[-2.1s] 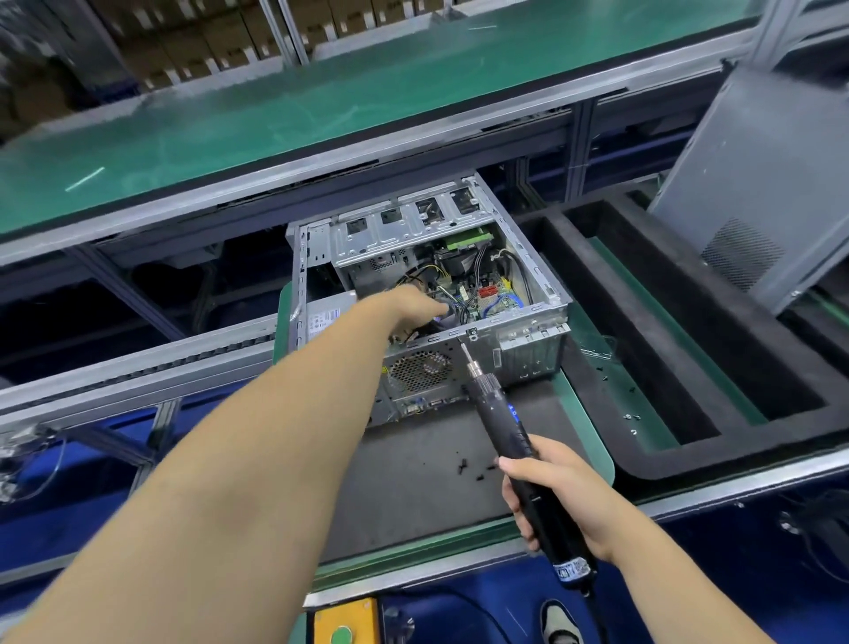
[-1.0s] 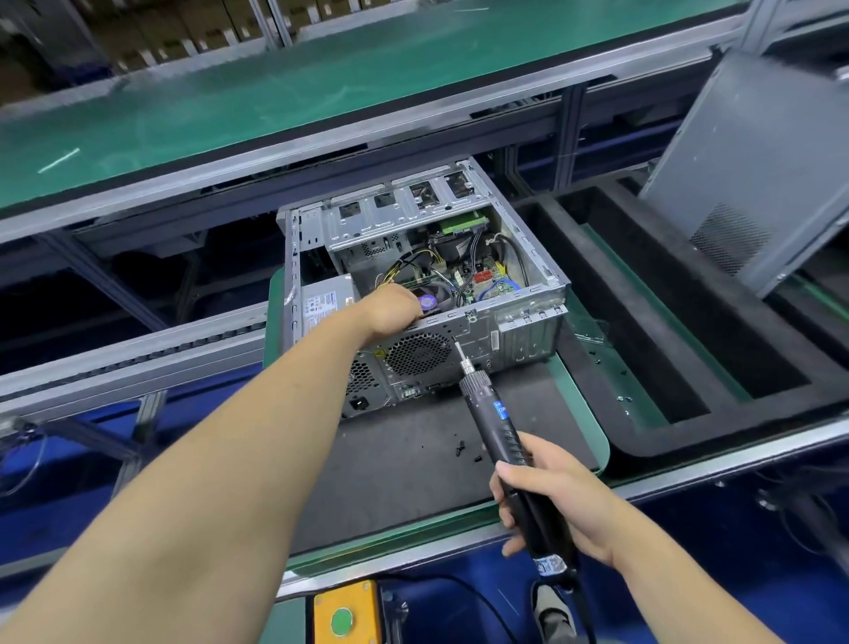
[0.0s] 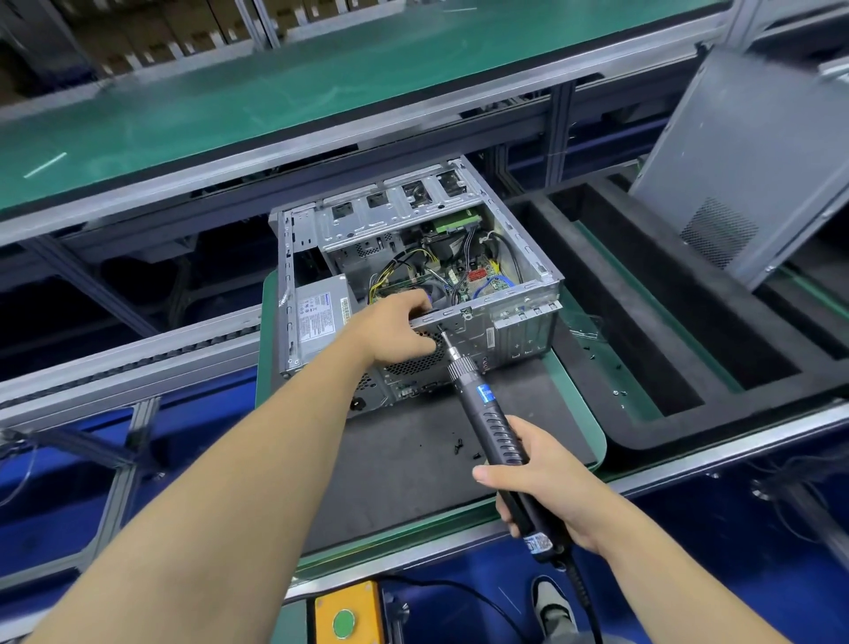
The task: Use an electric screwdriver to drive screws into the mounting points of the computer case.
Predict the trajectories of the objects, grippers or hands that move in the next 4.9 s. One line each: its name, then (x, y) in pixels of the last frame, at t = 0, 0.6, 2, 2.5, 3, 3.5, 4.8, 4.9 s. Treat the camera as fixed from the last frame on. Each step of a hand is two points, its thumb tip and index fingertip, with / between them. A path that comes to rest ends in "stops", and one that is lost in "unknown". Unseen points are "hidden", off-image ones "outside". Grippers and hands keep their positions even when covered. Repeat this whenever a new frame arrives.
black electric screwdriver: (504, 454) (498, 453) (490, 445) (502, 435) (543, 464) (557, 456) (506, 473) (512, 474)
left hand: (428, 345)/(428, 324) (441, 346)/(433, 318) (439, 346)/(424, 322) (439, 347)/(427, 322) (419, 341)/(416, 312) (494, 436)/(489, 433) (413, 405)/(420, 397) (413, 403)/(423, 396)
right hand: (470, 477)/(473, 436) (461, 481)/(470, 437) (459, 469)/(473, 450) (469, 462)/(479, 432) (512, 467)/(522, 460) (530, 462)/(540, 458) (489, 498)/(485, 469) (494, 498)/(491, 473)

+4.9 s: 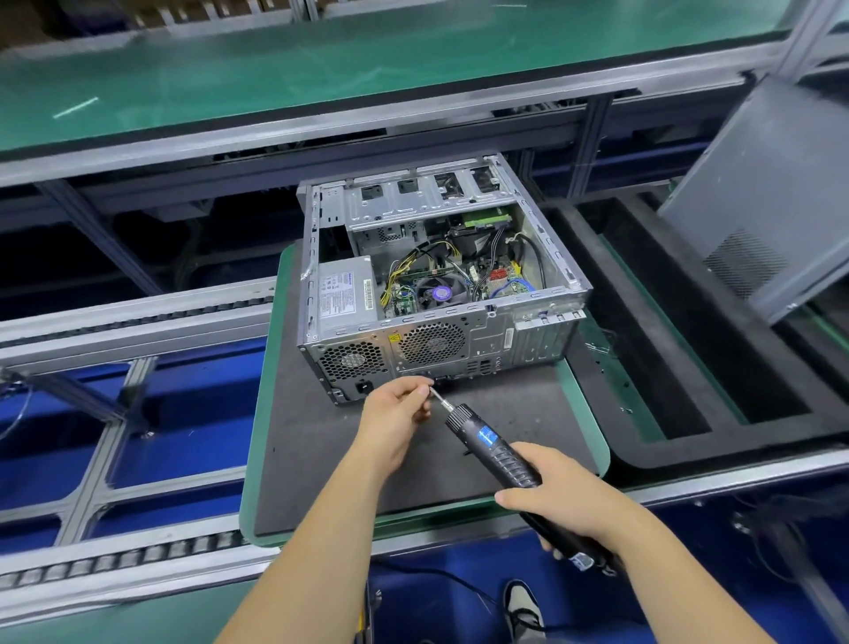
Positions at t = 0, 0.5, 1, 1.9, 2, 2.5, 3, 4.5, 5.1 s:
black electric screwdriver: (519, 475) (519, 481) (520, 469) (505, 460) (502, 458) (509, 464) (508, 466) (503, 463) (504, 460)
small black screw: (431, 388) (444, 374) (471, 365) (465, 359) stops
left hand: (423, 393)/(434, 388) (441, 380)/(452, 372) (440, 357)/(431, 312) (439, 344)/(438, 299) (439, 344)/(437, 299) (435, 354)/(426, 315) (436, 353)/(424, 312) (436, 352)/(425, 314) (438, 353)/(443, 300)
right hand: (499, 497)/(497, 471) (499, 498)/(497, 474) (487, 482)/(499, 463) (480, 487)/(487, 459) (480, 485)/(486, 458) (478, 487)/(489, 456) (470, 489)/(486, 457) (487, 488)/(489, 462) (473, 481)/(487, 454)

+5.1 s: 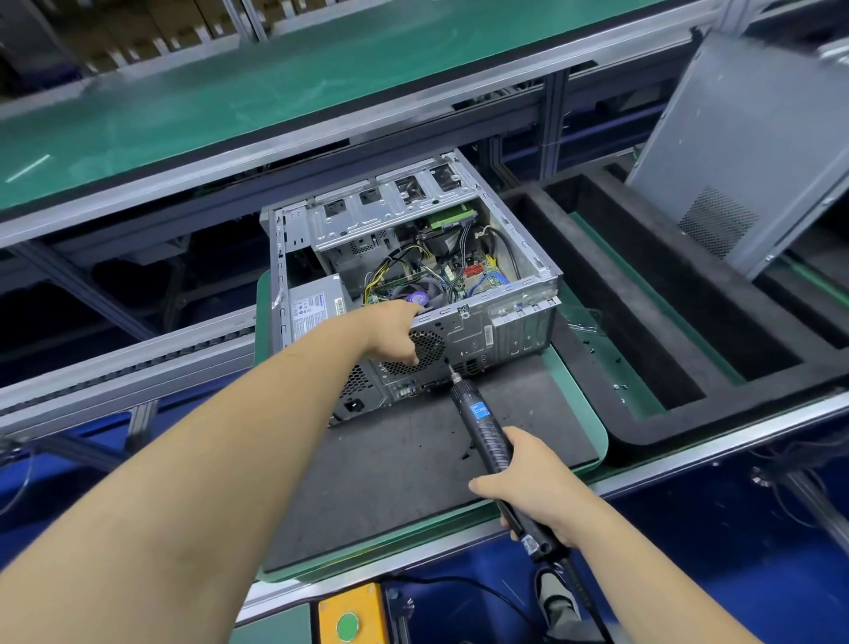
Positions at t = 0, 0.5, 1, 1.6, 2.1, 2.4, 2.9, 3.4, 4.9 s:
black electric screwdriver: (499, 459) (499, 459) (498, 460) (498, 459) (504, 467) (503, 467) (501, 460) (503, 461) (518, 459)
left hand: (420, 361)/(419, 306) (419, 360)/(410, 323) (420, 360)/(413, 320) (420, 356)/(411, 316) (454, 320)/(435, 311) (415, 302)/(385, 329) (420, 303)/(407, 339) (406, 312)/(382, 323) (435, 357)/(422, 311)
right hand: (470, 486)/(482, 456) (468, 488)/(481, 457) (465, 488)/(479, 456) (473, 487)/(483, 458) (476, 495)/(485, 462) (472, 496)/(483, 461) (470, 487)/(481, 455) (472, 488)/(483, 455) (493, 485)/(503, 458)

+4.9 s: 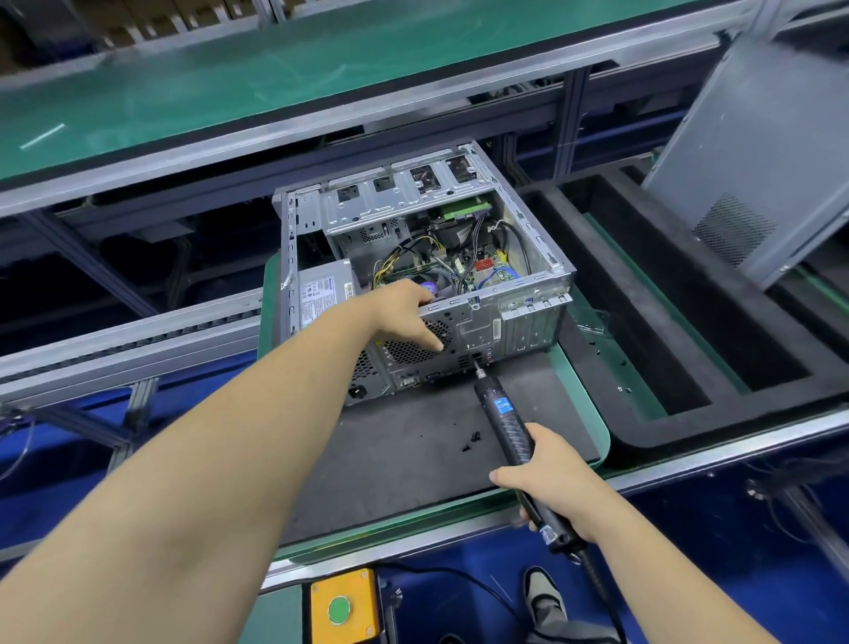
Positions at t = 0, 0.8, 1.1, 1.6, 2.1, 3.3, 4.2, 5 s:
black electric screwdriver: (520, 454) (528, 446) (537, 451) (537, 448) (530, 446) (528, 445) (527, 446) (515, 459)
left hand: (442, 348)/(431, 301) (457, 362)/(464, 365) (453, 362)/(453, 364) (461, 358)/(463, 356) (454, 356)/(463, 361) (459, 363)/(459, 359) (456, 350)/(459, 362) (416, 421)/(409, 401)
right hand: (493, 478)/(504, 452) (502, 473)/(507, 442) (508, 476)/(517, 448) (511, 476)/(517, 448) (504, 475)/(510, 442) (502, 475)/(510, 445) (499, 474)/(503, 443) (483, 484)/(493, 453)

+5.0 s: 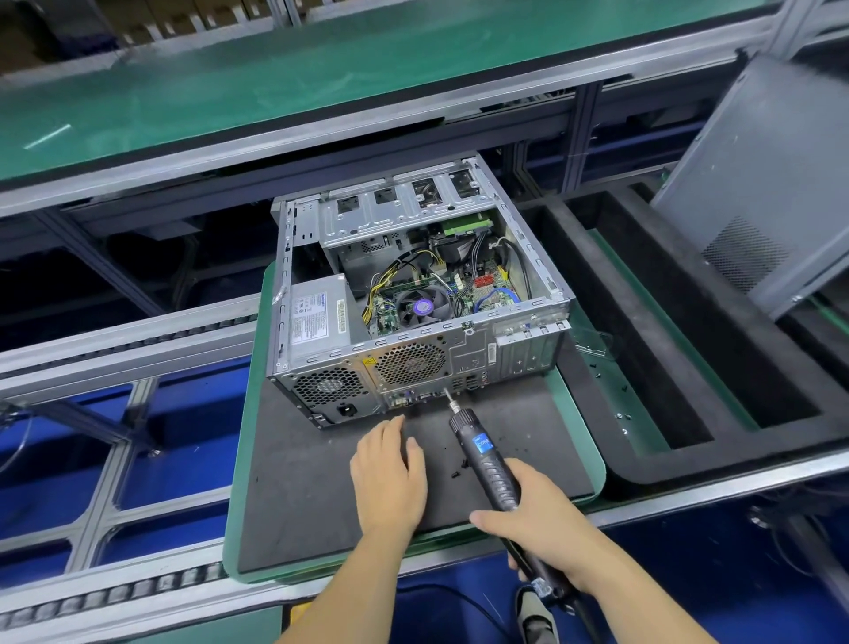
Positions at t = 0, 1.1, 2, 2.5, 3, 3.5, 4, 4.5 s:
black electric screwdriver: (504, 491) (502, 480) (499, 481) (475, 485) (491, 481) (479, 490) (473, 496) (467, 496)
left hand: (406, 443)/(401, 420) (414, 443)/(408, 432) (413, 441)/(409, 429) (405, 445)/(404, 435) (413, 448)/(412, 437) (455, 493)/(475, 512) (453, 490)/(493, 513) (442, 488)/(480, 502)
right hand: (469, 518)/(482, 483) (478, 490)/(480, 474) (472, 486)/(480, 474) (447, 488)/(460, 492) (464, 492)/(473, 474) (468, 487)/(458, 473) (485, 513)/(449, 467) (496, 577)/(463, 479)

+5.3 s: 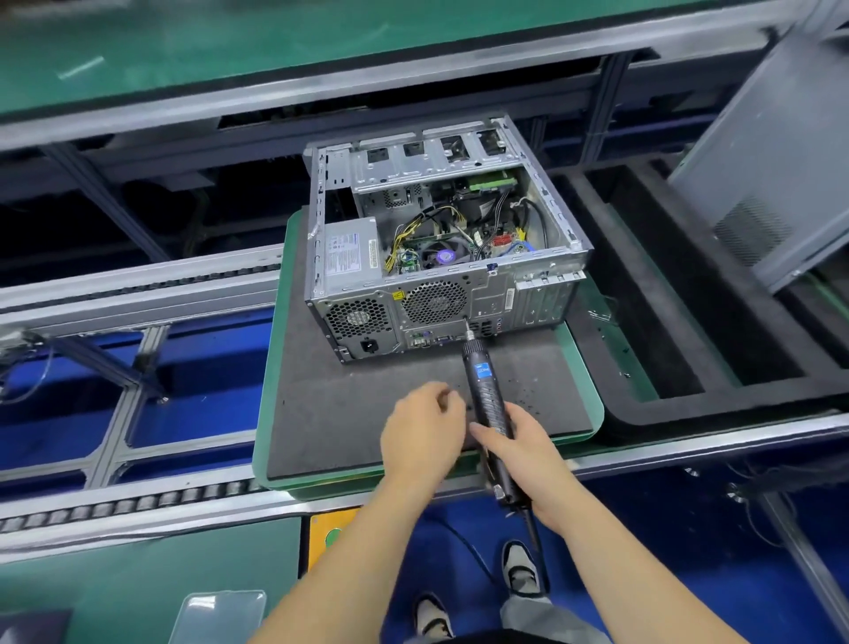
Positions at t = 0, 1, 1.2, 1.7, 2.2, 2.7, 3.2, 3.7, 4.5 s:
black electric screwdriver: (492, 417) (499, 411) (501, 411) (498, 416) (500, 413) (509, 411) (501, 409) (505, 405) (511, 410)
left hand: (451, 389)/(458, 402) (425, 308)/(428, 279) (417, 303)/(419, 289) (437, 316)/(431, 276) stops
right hand: (468, 429)/(474, 413) (468, 420)/(486, 419) (469, 421)/(487, 419) (470, 429)/(486, 424) (472, 429)/(487, 423) (484, 432)/(502, 418) (472, 425)/(488, 424) (485, 426)/(494, 413) (485, 431)/(500, 416)

